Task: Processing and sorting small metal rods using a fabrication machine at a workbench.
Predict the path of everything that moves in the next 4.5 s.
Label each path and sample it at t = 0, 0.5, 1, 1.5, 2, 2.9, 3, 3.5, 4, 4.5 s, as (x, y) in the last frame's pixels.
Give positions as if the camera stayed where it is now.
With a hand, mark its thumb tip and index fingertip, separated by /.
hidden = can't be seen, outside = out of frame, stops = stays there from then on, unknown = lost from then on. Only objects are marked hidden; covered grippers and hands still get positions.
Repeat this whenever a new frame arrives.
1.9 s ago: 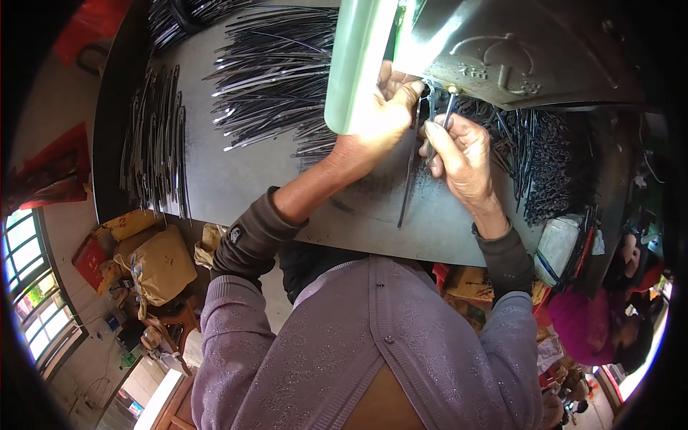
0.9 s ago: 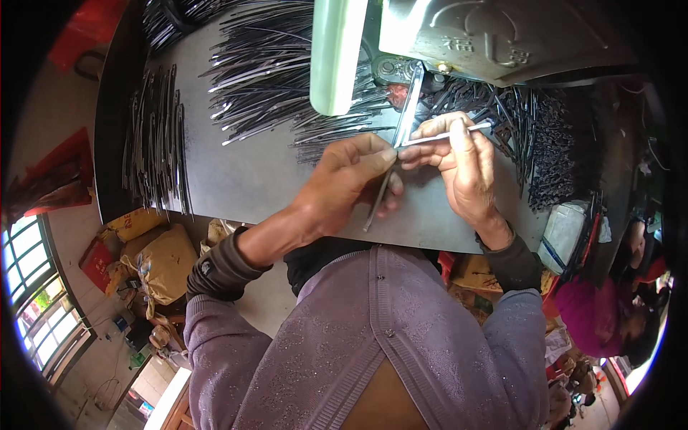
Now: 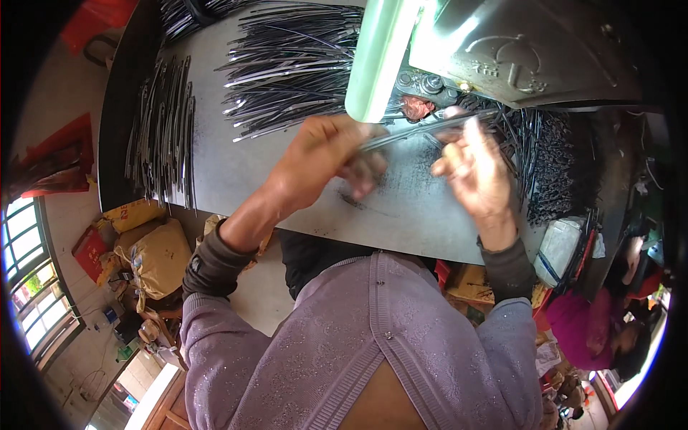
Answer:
hinged metal umbrella rib: (398, 135) (416, 76) (415, 76) (443, 89) (439, 205) (383, 165) (381, 168) (387, 160) stops
thin hooked wire: hidden hidden hidden hidden hidden (450, 177) (447, 177) (452, 173) (459, 170) (464, 172)
left hand: (370, 127)/(382, 141) (372, 72)/(383, 76) (380, 72)/(390, 76) (373, 60)/(381, 67) (429, 163)/(430, 166) (419, 111)/(419, 93) (418, 114)/(419, 94) (428, 100)/(429, 76) (431, 101)/(429, 78) (419, 101)/(423, 87)
right hand: (479, 123)/(452, 112) (488, 92)/(464, 81) (492, 95)/(470, 80) (494, 133)/(472, 129) (541, 141)/(545, 139) (440, 108)/(434, 115) (433, 110)/(428, 116) (444, 99)/(436, 104) (445, 101)/(439, 100) (445, 101)/(439, 106)

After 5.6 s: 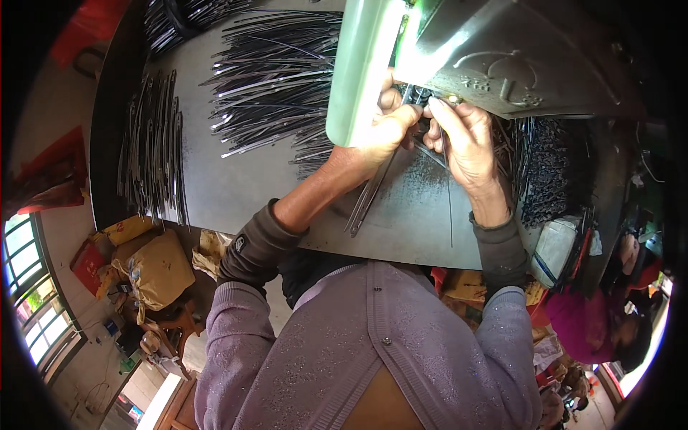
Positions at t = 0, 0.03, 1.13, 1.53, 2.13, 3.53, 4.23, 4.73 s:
hinged metal umbrella rib: (381, 170) (380, 170) (389, 169) (399, 164) (379, 170) (403, 166) (383, 158) (381, 153)
thin hooked wire: (447, 174) (448, 175) (424, 183) (428, 175) (402, 178) hidden hidden hidden
left hand: (417, 109)/(417, 85) (417, 109)/(417, 85) (430, 101)/(429, 92) (429, 100)/(431, 95) (422, 94)/(423, 99) (408, 149)/(402, 155) (391, 146)/(390, 149) (388, 141)/(384, 148)
right hand: (435, 106)/(425, 108) (434, 106)/(424, 107) (420, 136)/(414, 165) (421, 131)/(419, 161) (388, 198)/(379, 214) (433, 107)/(424, 111) (498, 123)/(521, 88) unknown

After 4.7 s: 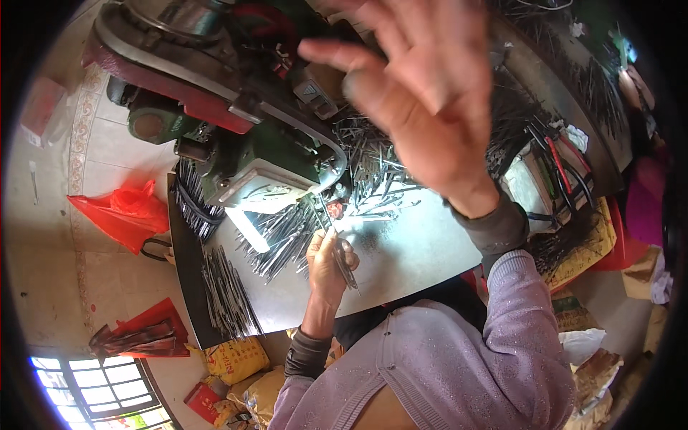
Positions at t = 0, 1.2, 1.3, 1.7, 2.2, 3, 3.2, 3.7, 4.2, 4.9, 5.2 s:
hinged metal umbrella rib: (333, 239) (337, 243) (332, 242) (335, 250) (317, 267) hidden hidden hidden hidden hidden hidden
short metal strut: hidden hidden hidden hidden hidden hidden hidden hidden hidden (371, 251) (347, 225)
small metal link: hidden hidden hidden hidden hidden hidden hidden hidden hidden (334, 260) (328, 217)
left hand: (332, 230)/(334, 235) (333, 228)/(339, 233) (331, 228)/(334, 234) (335, 243)/(344, 249) (318, 269)/(326, 271) (281, 279)/(276, 274) (294, 275)/(290, 270) (307, 275)/(302, 270) (330, 278)/(325, 273) (335, 265)/(331, 262) (326, 219)/(322, 209)
right hand: (358, 70)/outside (396, 177)/(395, 170) (388, 203)/(385, 192) (379, 218)/(382, 218) (378, 211)/(379, 206) (392, 158)/(383, 153) (376, 119)/(362, 106) (252, 44)/(239, 31) (422, 184)/(420, 181) (371, 254)/(371, 252) (348, 228)/(347, 227)

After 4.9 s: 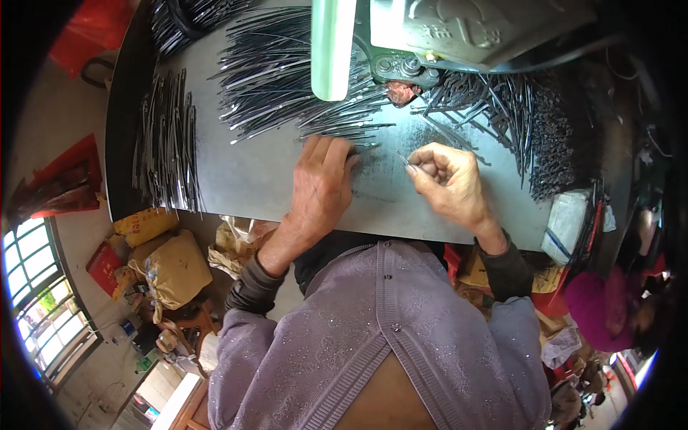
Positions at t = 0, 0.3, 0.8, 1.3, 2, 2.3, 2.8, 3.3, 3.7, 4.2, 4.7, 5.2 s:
short metal strut: (414, 169) (406, 121) (414, 107) (432, 98) (433, 103) (427, 100) (423, 170) (416, 182) (422, 183) (424, 182) (434, 151) (425, 113)
small metal link: (355, 152) (381, 94) (395, 90) (414, 64) (418, 66) (417, 64) hidden hidden hidden hidden hidden (409, 101)
hinged metal umbrella rib: hidden hidden hidden hidden hidden hidden hidden (286, 130) (247, 134) (355, 163) (372, 164) (355, 159)
left hand: (352, 158)/(351, 151) (379, 96)/(377, 80) (388, 98)/(392, 86) (395, 74)/(406, 66) (398, 85)/(410, 69) (411, 114)/(422, 79) (355, 83)/(363, 61) (371, 111)/(385, 91) (318, 111)/(325, 98) (359, 131)/(372, 104) (375, 126)/(385, 103) (387, 109)/(393, 112)
right hand: (413, 171)/(411, 168) (406, 125)/(405, 123) (413, 109)/(412, 106) (427, 82)/(422, 79) (427, 84)/(423, 84) (427, 77)/(414, 78) (429, 173)/(436, 170) (428, 188)/(428, 181) (428, 186)/(429, 179) (428, 184)/(429, 175) (426, 162)/(433, 161) (417, 123)/(419, 127)

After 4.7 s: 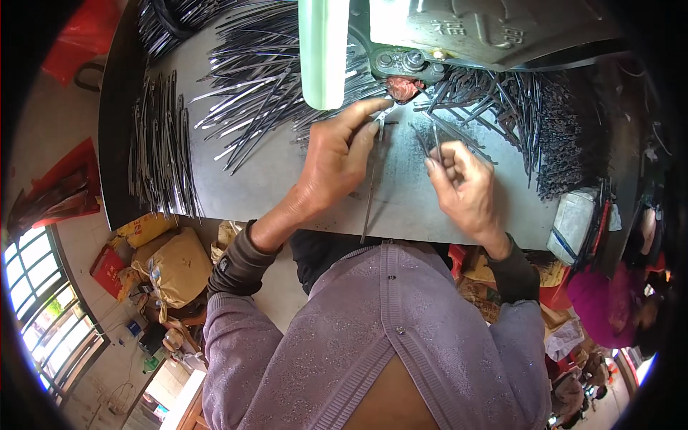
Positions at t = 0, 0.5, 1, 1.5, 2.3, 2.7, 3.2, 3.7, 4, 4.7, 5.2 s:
short metal strut: (439, 150) (429, 111) (428, 99) (429, 96) (437, 92) (438, 93) (446, 101) (443, 100) (440, 99) (442, 98) (447, 128)
small metal link: hidden (412, 98) (408, 85) (409, 83) (425, 74) (425, 70) (433, 79) (427, 80) (427, 79) (426, 78) hidden
hinged metal umbrella rib: (374, 167) (356, 162) (343, 127) (343, 127) (378, 89) (382, 87) (394, 94) (408, 135) (410, 134) (412, 133) (400, 138)
left hand: (376, 126)/(386, 101) (388, 109)/(395, 110) (391, 103)/(389, 81) (395, 96)/(394, 76) (415, 67)/(419, 62) (417, 65)/(421, 63) (413, 67)/(416, 71) (421, 64)/(417, 73) (415, 63)/(414, 72) (415, 62)/(405, 71) (405, 123)/(404, 137)
right hand: (430, 162)/(438, 161) (421, 122)/(422, 125) (414, 109)/(417, 111) (417, 108)/(417, 109) (426, 86)/(422, 84) (424, 84)/(420, 86) (436, 100)/(427, 104) (426, 104)/(422, 108) (425, 98)/(420, 100) (425, 100)/(422, 104) (449, 117)/(433, 122)

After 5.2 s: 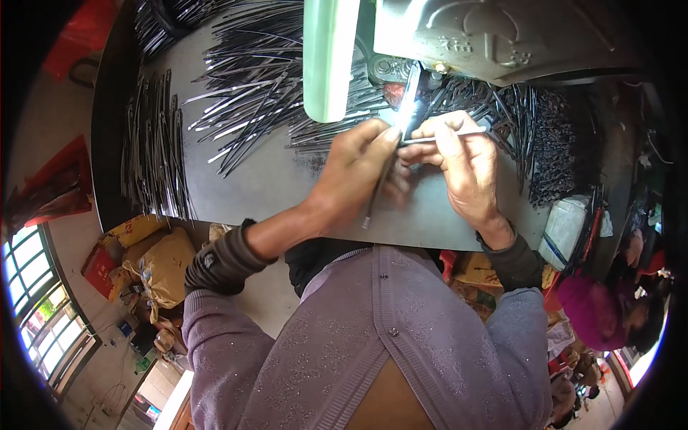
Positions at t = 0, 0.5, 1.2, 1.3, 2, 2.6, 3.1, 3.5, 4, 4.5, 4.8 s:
short metal strut: (443, 137) (405, 121) hidden hidden hidden hidden hidden hidden hidden hidden hidden
hinged metal umbrella rib: (396, 145) (356, 132) (387, 103) (387, 91) (394, 63) (440, 127) (388, 211) (370, 185) (373, 150) (371, 154) (370, 157)
thin hooked wire: hidden hidden hidden hidden hidden hidden hidden hidden (427, 120) (441, 163) (442, 166)
left hand: (401, 131)/(400, 144) (350, 128)/(355, 133) (328, 109)/(339, 101) (316, 99)/(331, 92) (346, 64)/(359, 65) (374, 83)/(392, 87) (389, 164)/(385, 174) (366, 118)/(365, 128) (394, 98)/(399, 98) (402, 98)/(399, 81) (401, 98)/(401, 77)
right hand: (445, 125)/(430, 130) (429, 104)/(404, 108) (480, 95)/(450, 88) (493, 92)/(465, 83) (485, 78)/(456, 78) (545, 149)/(534, 143) (545, 126)/(550, 123) (556, 128)/(556, 124) (418, 105)/(420, 99) (422, 93)/(416, 96) (420, 94)/(414, 97)

